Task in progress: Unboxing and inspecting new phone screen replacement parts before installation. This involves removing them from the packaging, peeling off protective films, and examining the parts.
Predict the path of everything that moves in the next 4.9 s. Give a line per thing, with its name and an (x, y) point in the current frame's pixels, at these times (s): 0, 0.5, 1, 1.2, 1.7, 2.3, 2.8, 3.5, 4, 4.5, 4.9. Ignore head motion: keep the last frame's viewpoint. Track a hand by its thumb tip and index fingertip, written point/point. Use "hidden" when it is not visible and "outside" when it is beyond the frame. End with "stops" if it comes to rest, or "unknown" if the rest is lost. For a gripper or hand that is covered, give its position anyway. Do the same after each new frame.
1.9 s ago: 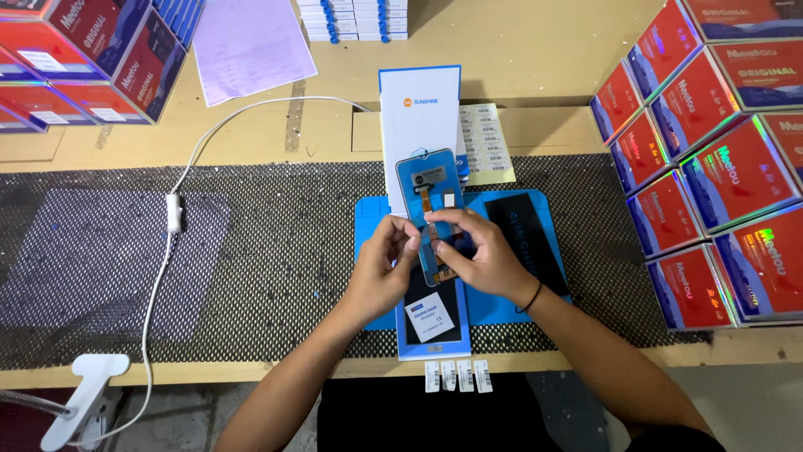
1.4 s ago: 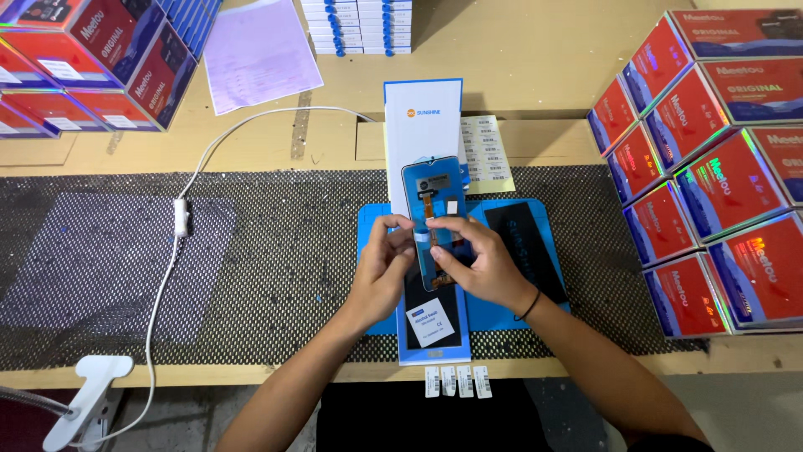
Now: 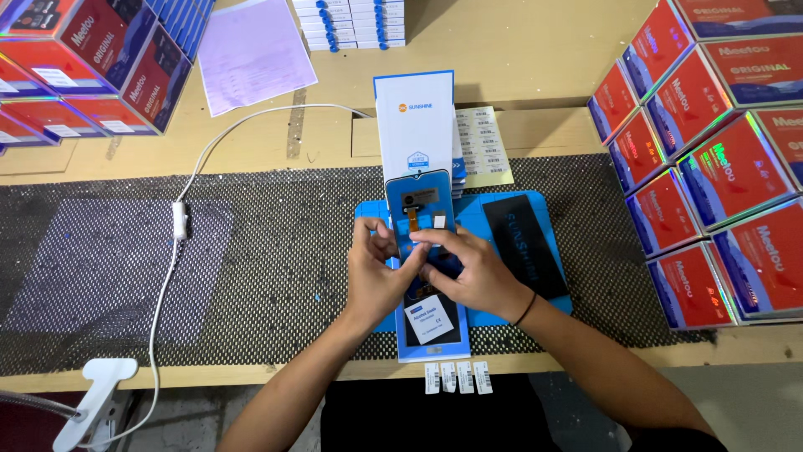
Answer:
phone replacement screen: (423, 221) (420, 225) (437, 212) (442, 205) (449, 224) (465, 248) (443, 219) (423, 193) (421, 189) (417, 186) (411, 183)
clear printed protective film: hidden hidden hidden hidden (449, 224) (465, 248) (445, 226) (438, 234) (441, 235) (445, 240) (447, 241)
left hand: (419, 245)/(385, 234) (423, 238)/(390, 219) (437, 257)/(394, 206) (467, 285)/(420, 203) (438, 265)/(454, 255) (464, 290)/(471, 260) (443, 262)/(431, 225) (425, 259)/(390, 202) (428, 267)/(383, 199) (419, 261)/(377, 198) (417, 259)/(372, 196)
right hand: (423, 267)/(411, 232) (438, 251)/(450, 188) (456, 225)/(481, 165) (447, 247)/(443, 203) (468, 218)/(466, 186) (486, 191)/(484, 185) (464, 237)/(464, 234) (471, 275)/(473, 272) (474, 279)/(482, 276) (480, 281)/(489, 275) (483, 282)/(489, 278)

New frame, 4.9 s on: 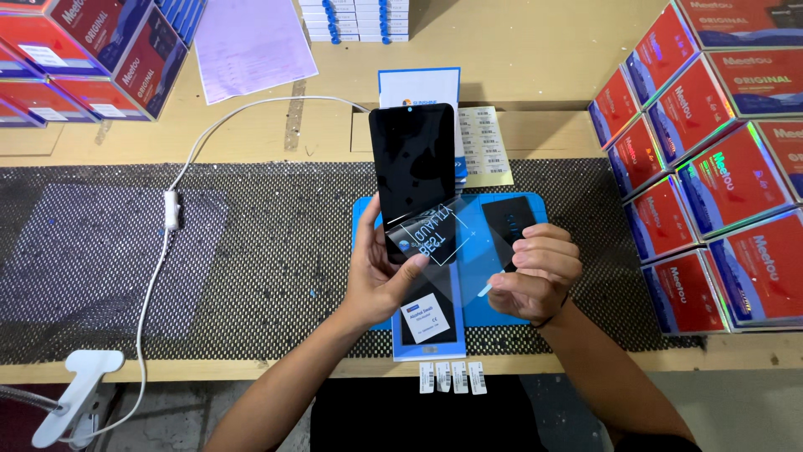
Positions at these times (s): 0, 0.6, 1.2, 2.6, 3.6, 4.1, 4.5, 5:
phone replacement screen: (417, 181) (411, 180) (400, 174) (405, 170) (418, 182) (422, 183) (434, 191) (455, 204)
clear printed protective film: (452, 241) (475, 254) (485, 260) (399, 306) (420, 184) (422, 183) (434, 191) (455, 204)
left hand: (421, 258)/(376, 193) (420, 257)/(369, 188) (412, 253)/(356, 183) (410, 251)/(369, 185) (415, 248)/(391, 191) (417, 250)/(394, 195) (424, 256)/(405, 200) (434, 265)/(427, 207)
right hand: (487, 283)/(493, 279) (523, 303)/(545, 281) (564, 302)/(566, 281) (375, 374)/(367, 365) (496, 220)/(502, 203) (448, 246)/(435, 244) (441, 246)/(431, 246) (469, 223)/(458, 221)

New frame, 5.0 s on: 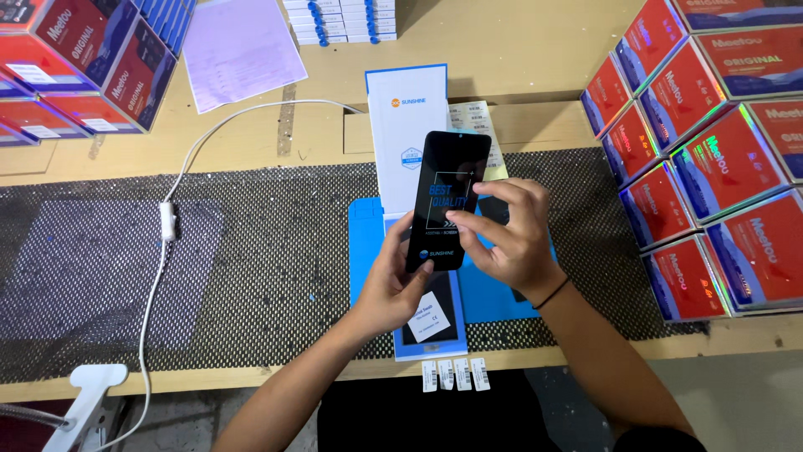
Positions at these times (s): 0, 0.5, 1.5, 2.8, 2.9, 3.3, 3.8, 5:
phone replacement screen: (447, 201) (454, 211) (465, 239) (428, 250) (430, 254) (470, 228) (475, 212) (422, 313)
clear printed protective film: (447, 201) (454, 211) (465, 239) (428, 250) (430, 254) (470, 228) (475, 212) (422, 313)
white alcohol swab packet: (428, 318) (428, 318) (428, 318) (428, 318) (428, 318) (428, 318) (426, 315) (430, 272)
left hand: (429, 263)/(420, 205) (435, 270)/(436, 216) (440, 279)/(454, 230) (434, 273)/(426, 240) (436, 276)/(428, 243) (435, 267)/(427, 263) (427, 332)/(412, 297) (425, 277)/(431, 247)
right hand: (462, 220)/(451, 218) (480, 207)/(470, 207) (546, 186)/(540, 164) (491, 201)/(474, 179) (483, 205)/(468, 178) (518, 190)/(517, 164) (530, 187)/(536, 151) (447, 253)/(427, 222)

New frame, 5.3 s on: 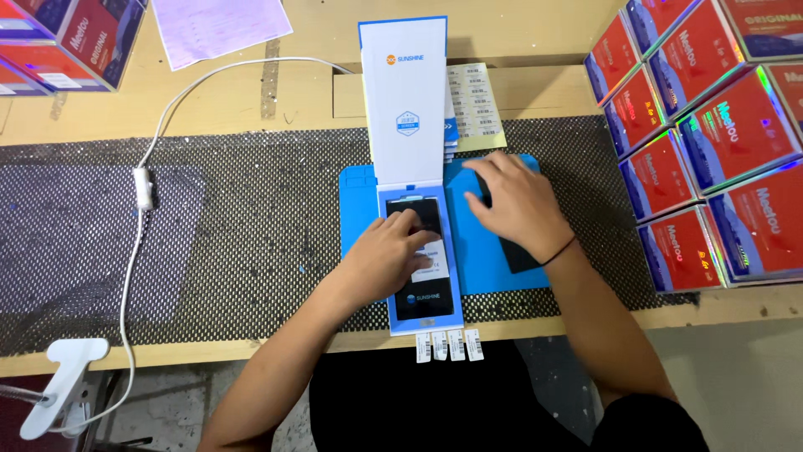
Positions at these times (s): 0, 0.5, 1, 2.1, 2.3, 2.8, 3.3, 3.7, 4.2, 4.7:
white and blue screen box: (410, 182) (410, 182) (410, 182) (410, 182) (410, 182) (410, 182) (410, 182) (410, 182) (410, 191) (413, 266)
white alcohol swab packet: (430, 260) (433, 259) hidden (412, 265) (427, 260) (424, 252) (422, 245) (425, 246) (423, 249) hidden
black Sunshine insert card: (512, 249) (515, 229) (436, 250) (442, 230) (489, 167) (443, 222) (420, 271) (421, 274) (421, 274) hidden
left hand: (426, 263)/(432, 239) (421, 263)/(445, 235) (422, 229)/(420, 195) (404, 221)/(393, 177) (427, 246)/(413, 214) (392, 241)/(403, 216) (421, 257)/(431, 232) (421, 265)/(431, 231) (381, 200)/(380, 177) (394, 213)/(372, 209)
right hand: (471, 198)/(467, 168) (505, 192)/(521, 148) (447, 196)/(446, 176) (464, 188)/(451, 159) (522, 136)/(529, 95) (471, 190)/(467, 154) (444, 230)/(432, 196) (451, 202)/(443, 167) (456, 183)/(445, 168) (460, 191)/(471, 197)

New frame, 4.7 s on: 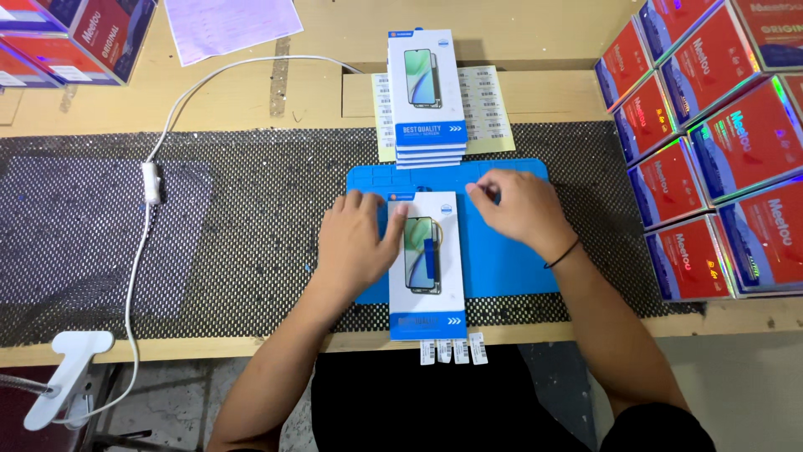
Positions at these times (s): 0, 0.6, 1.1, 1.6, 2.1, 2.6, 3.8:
white and blue screen box: (425, 265) (423, 220) (487, 174) (583, 128) (585, 130) (582, 137) (582, 137)
white and blue screen box: (425, 88) (425, 88) (425, 88) (425, 88) (425, 88) (425, 88) (422, 135)
left hand: (402, 211)/(379, 207) (388, 193)/(373, 175) (443, 190)/(426, 139) (392, 145)/(389, 139) (373, 147)/(374, 148) (406, 200)/(393, 200) (380, 154)/(375, 135)
right hand: (469, 191)/(479, 197) (447, 236)/(453, 172) (444, 231)/(511, 130) (541, 149)/(589, 102) (541, 146)/(597, 105) (462, 194)/(479, 157) (441, 200)/(431, 181)

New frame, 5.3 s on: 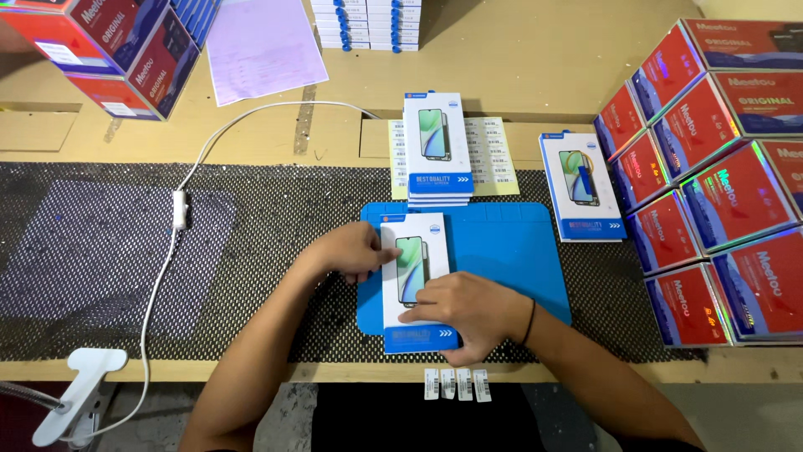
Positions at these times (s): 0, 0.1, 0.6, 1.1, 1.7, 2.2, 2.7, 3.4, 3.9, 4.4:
white and blue screen box: (417, 279) (415, 279) (414, 280) (412, 251) (415, 220) stops
black Sunshine insert card: hidden hidden hidden (413, 281) (413, 281) (413, 281) (415, 279) (482, 272) (476, 291) (476, 291)
left hand: (396, 254)/(378, 270) (395, 254)/(378, 269) (396, 240)/(378, 265) (364, 221)/(411, 205) (393, 203)/(390, 204) (391, 201)/(384, 201) (391, 203)/(385, 192) (382, 201)/(386, 194) (384, 202)/(385, 199) (390, 207)/(385, 200)
right hand: (445, 351)/(406, 320) (440, 352)/(405, 322) (439, 350)/(406, 320) (461, 227)/(458, 230) (422, 253)/(418, 221) (429, 252)/(422, 224) (434, 250)/(425, 224) (494, 230)/(486, 216) (455, 235)/(451, 225) (416, 250)/(421, 229)

